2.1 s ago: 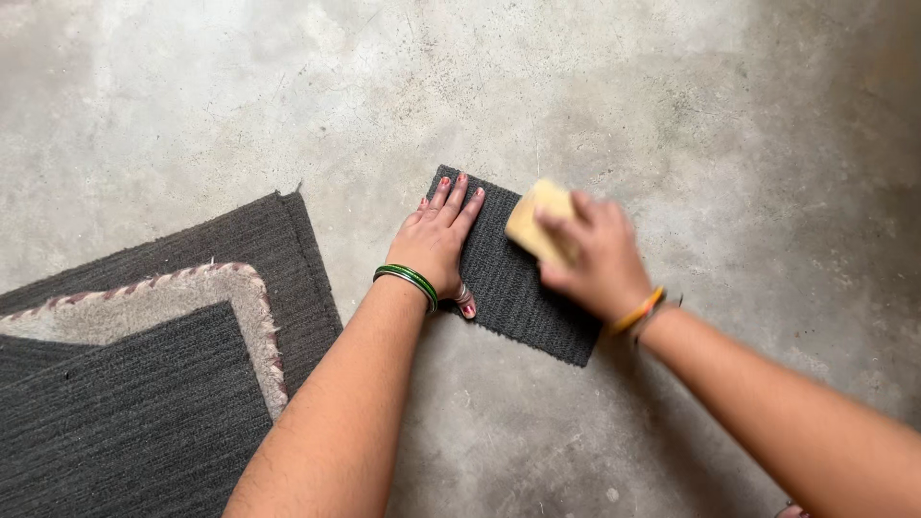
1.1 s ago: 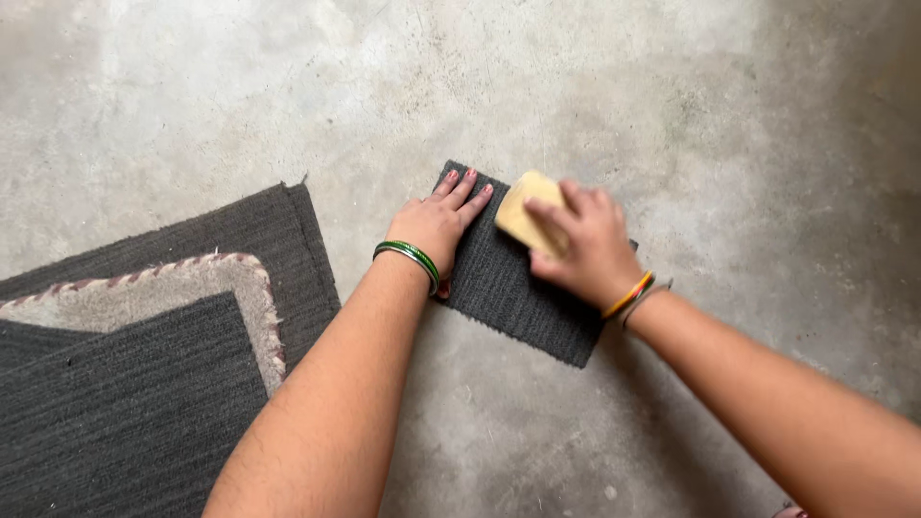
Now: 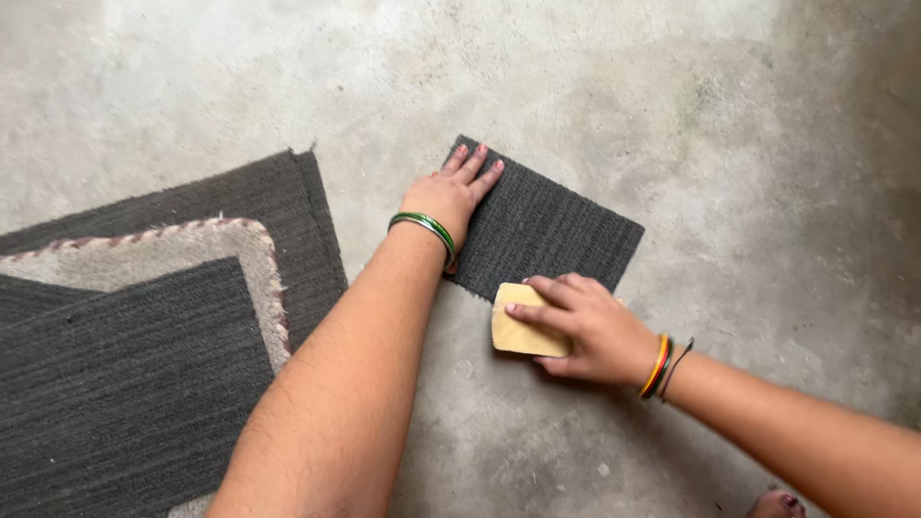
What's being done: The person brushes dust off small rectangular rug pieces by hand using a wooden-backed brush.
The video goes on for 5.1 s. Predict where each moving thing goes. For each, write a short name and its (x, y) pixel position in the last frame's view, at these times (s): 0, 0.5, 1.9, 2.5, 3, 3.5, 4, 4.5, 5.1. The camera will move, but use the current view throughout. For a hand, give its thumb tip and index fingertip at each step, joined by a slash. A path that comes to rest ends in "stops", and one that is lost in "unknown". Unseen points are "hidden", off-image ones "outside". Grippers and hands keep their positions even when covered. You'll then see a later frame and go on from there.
wooden-backed brush: (544, 319) (563, 379) (586, 277) (603, 341) (625, 342) (646, 338) (649, 327) (638, 336) (621, 252)
left hand: (439, 263)/(499, 159) (466, 225)/(513, 159) (476, 290)/(534, 176) stops
right hand: (544, 362)/(509, 311) (565, 394)/(527, 348) (563, 314)/(552, 266) (585, 374)/(565, 320) (604, 377)/(590, 323) (626, 382)/(612, 329) (626, 368)/(617, 317) (613, 371)/(596, 319) (600, 293)/(601, 239)

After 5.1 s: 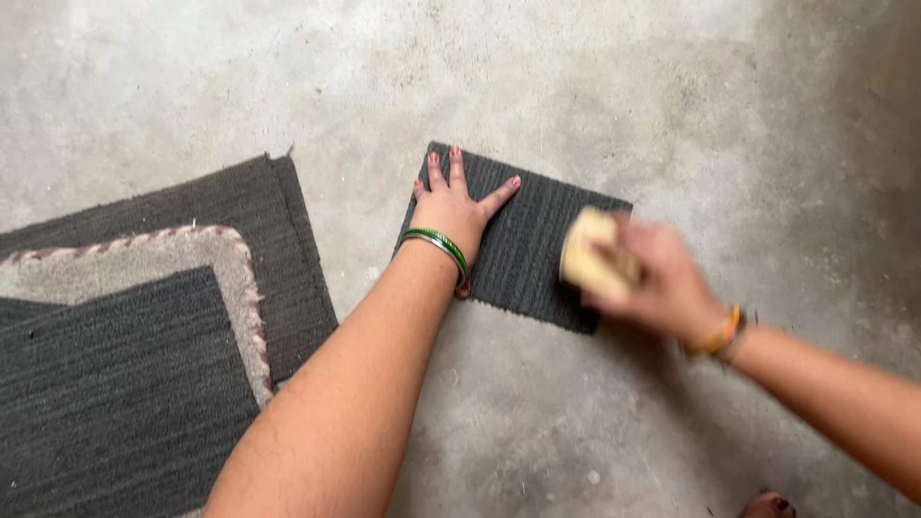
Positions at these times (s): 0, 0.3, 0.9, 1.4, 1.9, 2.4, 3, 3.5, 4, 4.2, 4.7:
wooden-backed brush: (607, 256) (576, 357) (575, 296) (564, 292) (558, 294) (571, 311) (600, 214) (578, 181) (541, 261) (528, 281) (541, 251)
small dark gray rug piece: (515, 237) (511, 230) (513, 232) (526, 229) (526, 235) (522, 237) (518, 232) (527, 233) (532, 251) (531, 248) (536, 239)
left hand: (457, 296)/(518, 178) (456, 295)/(515, 174) (464, 293)/(519, 174) (466, 288)/(485, 154) (469, 297)/(480, 160) (467, 295)/(477, 161) (466, 294)/(478, 161) (436, 264)/(480, 155) (430, 265)/(485, 173) (427, 254)/(483, 164) (450, 194)/(485, 157)
right hand: (586, 298)/(587, 242) (559, 383)/(548, 326) (556, 339)/(548, 280) (548, 336)/(535, 281) (549, 338)/(538, 287) (558, 350)/(542, 298) (589, 260)/(592, 208) (562, 225)/(567, 168) (533, 301)/(522, 250) (508, 321)/(498, 272) (522, 289)/(515, 238)

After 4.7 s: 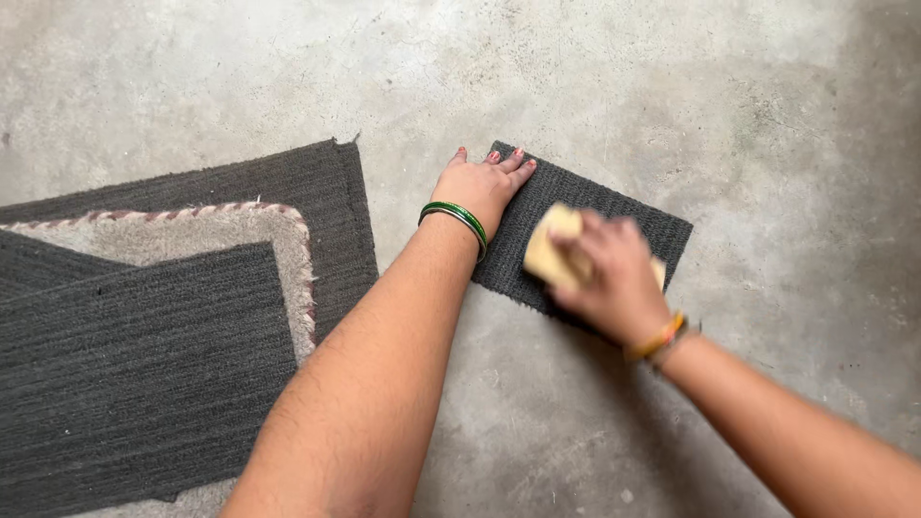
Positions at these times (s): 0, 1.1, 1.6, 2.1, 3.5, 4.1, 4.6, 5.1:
wooden-backed brush: (578, 252) (642, 240) (661, 230) (674, 243) (663, 229) (598, 199) (595, 192) (642, 285)
small dark gray rug piece: (573, 242) (557, 250) (554, 243) (557, 251) (554, 242) (559, 244) (559, 246) (570, 251)
left hand: (495, 189)/(532, 158) (482, 257)/(543, 179) (461, 282)/(542, 182) (470, 281)/(547, 180) (466, 280)/(545, 183) (466, 273)/(532, 166) (467, 278)/(528, 165) (483, 221)/(514, 140)
right hand: (555, 287)/(554, 236) (622, 274)/(633, 222) (635, 264)/(649, 217) (644, 283)/(657, 239) (633, 263)/(659, 215) (574, 241)/(588, 191) (573, 229)/(587, 180) (623, 327)/(630, 269)

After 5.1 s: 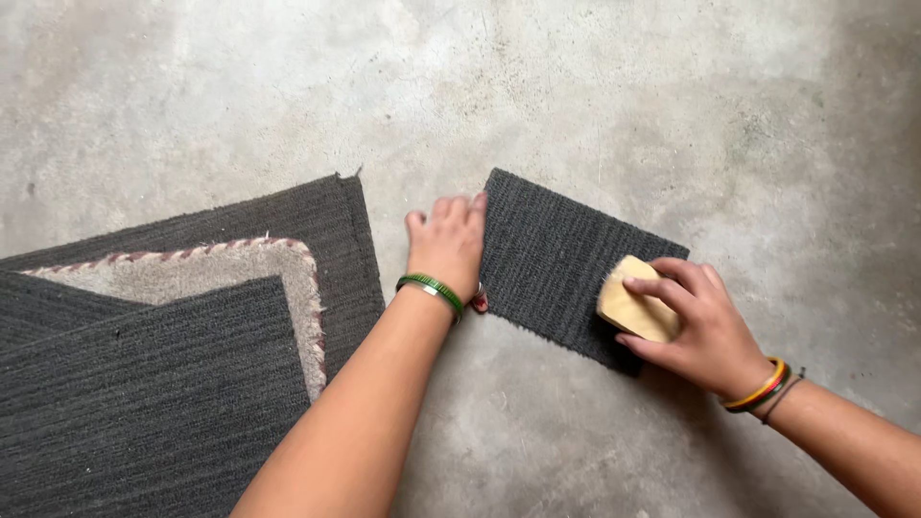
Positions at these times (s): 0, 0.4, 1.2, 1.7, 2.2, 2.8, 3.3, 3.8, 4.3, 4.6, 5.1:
wooden-backed brush: (643, 301) (642, 311) (680, 237) (567, 251) (749, 175) (734, 139) (510, 165) (515, 229) (581, 206) (577, 201) (552, 186)
small dark gray rug piece: (568, 270) (570, 269) (579, 228) (587, 230) (574, 236) (577, 240) (570, 236) stops
left hand: (480, 245)/(502, 166) (498, 229)/(468, 223) (500, 268)/(456, 201) (491, 291)/(478, 244) (484, 299)/(468, 250) (487, 299)/(470, 251) (480, 303)/(465, 255) (476, 296)/(463, 251) stops
right hand: (627, 344)/(629, 286) (626, 346)/(624, 291) (647, 269)/(672, 213) (544, 284)/(570, 224) (709, 189)/(739, 148) (664, 157)/(681, 117) (489, 195)/(487, 155) (502, 269)/(488, 229) (558, 247)/(547, 214) (555, 238)/(542, 205) (534, 227)/(512, 197)

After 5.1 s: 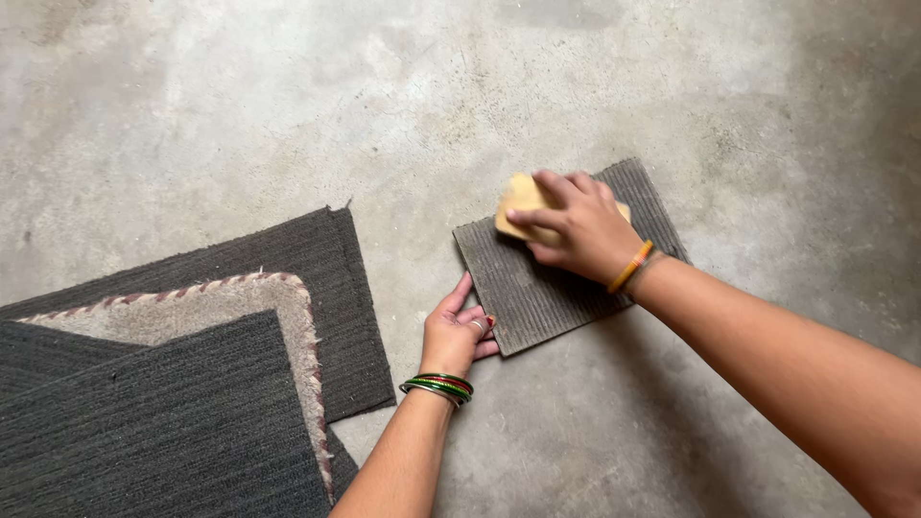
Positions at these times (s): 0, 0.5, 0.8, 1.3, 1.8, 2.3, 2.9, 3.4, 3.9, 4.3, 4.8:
wooden-backed brush: (550, 214) (563, 237) (528, 292) (683, 219) (611, 189) (813, 209) (782, 203) (543, 259) (544, 276) (639, 390) (655, 271)
small dark gray rug piece: (571, 256) (570, 255) (574, 257) (558, 259) (552, 268) (659, 240) (585, 282) (587, 284) (579, 286) (590, 298) (591, 302)
left hand: (484, 320)/(468, 275) (484, 322)/(467, 275) (472, 319)/(464, 276) (485, 309)/(479, 291) (484, 316)/(475, 295) (559, 310)/(577, 286) (510, 348)/(472, 283) (535, 370)/(475, 267) (531, 373)/(475, 270) (526, 380)/(491, 268) (525, 348)/(485, 342)
right hand: (535, 255)/(512, 226) (550, 278)/(533, 253) (516, 331)/(495, 299) (661, 246)/(667, 211) (591, 224)/(593, 188) (782, 206)/(798, 179) (750, 201)/(769, 164) (526, 300)/(502, 255) (547, 316)/(511, 286) (647, 445)/(598, 408) (646, 308)/(638, 254)

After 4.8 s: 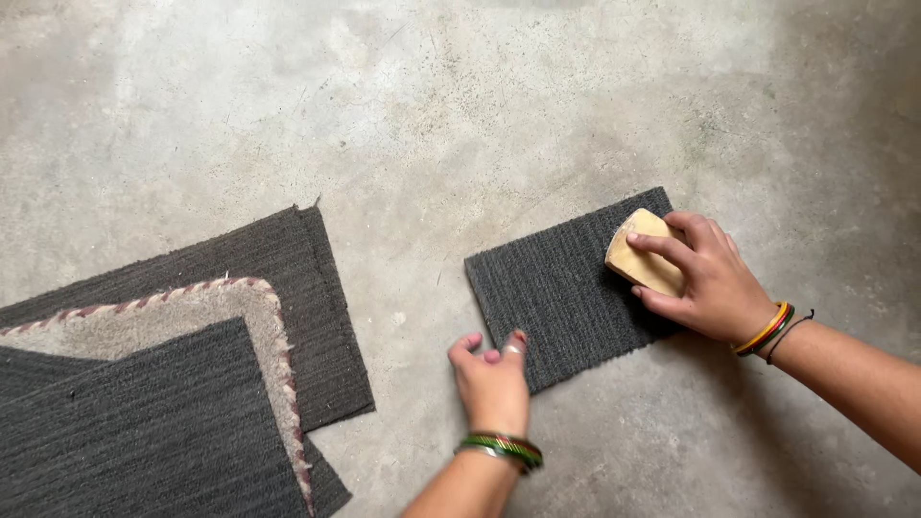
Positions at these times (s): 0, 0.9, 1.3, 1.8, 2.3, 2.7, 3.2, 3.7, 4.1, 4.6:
wooden-backed brush: (651, 255) (521, 289) (545, 247) (508, 254) (526, 283) (566, 334) (655, 266) (513, 291) (479, 459) (576, 468)
small dark gray rug piece: (586, 288) (560, 333) (556, 335) (560, 338) (555, 322) (541, 316) (542, 313) (554, 321) (548, 321) (544, 308)
left hand: (519, 336)/(479, 331) (480, 348)/(467, 246) (487, 354)/(437, 242) (492, 346)/(414, 247) (489, 343)/(422, 244) (480, 344)/(461, 254) (483, 344)/(459, 253) (493, 229)/(474, 215) (487, 231)/(460, 208) (470, 207)/(464, 203)
right hand: (642, 292)/(633, 237) (513, 337)/(489, 284) (524, 290)/(509, 239) (501, 297)/(492, 253) (516, 335)/(496, 292) (557, 380)/(537, 339) (633, 300)/(633, 258) (498, 333)/(478, 288) (480, 502)/(437, 474) (582, 516)/(536, 492)

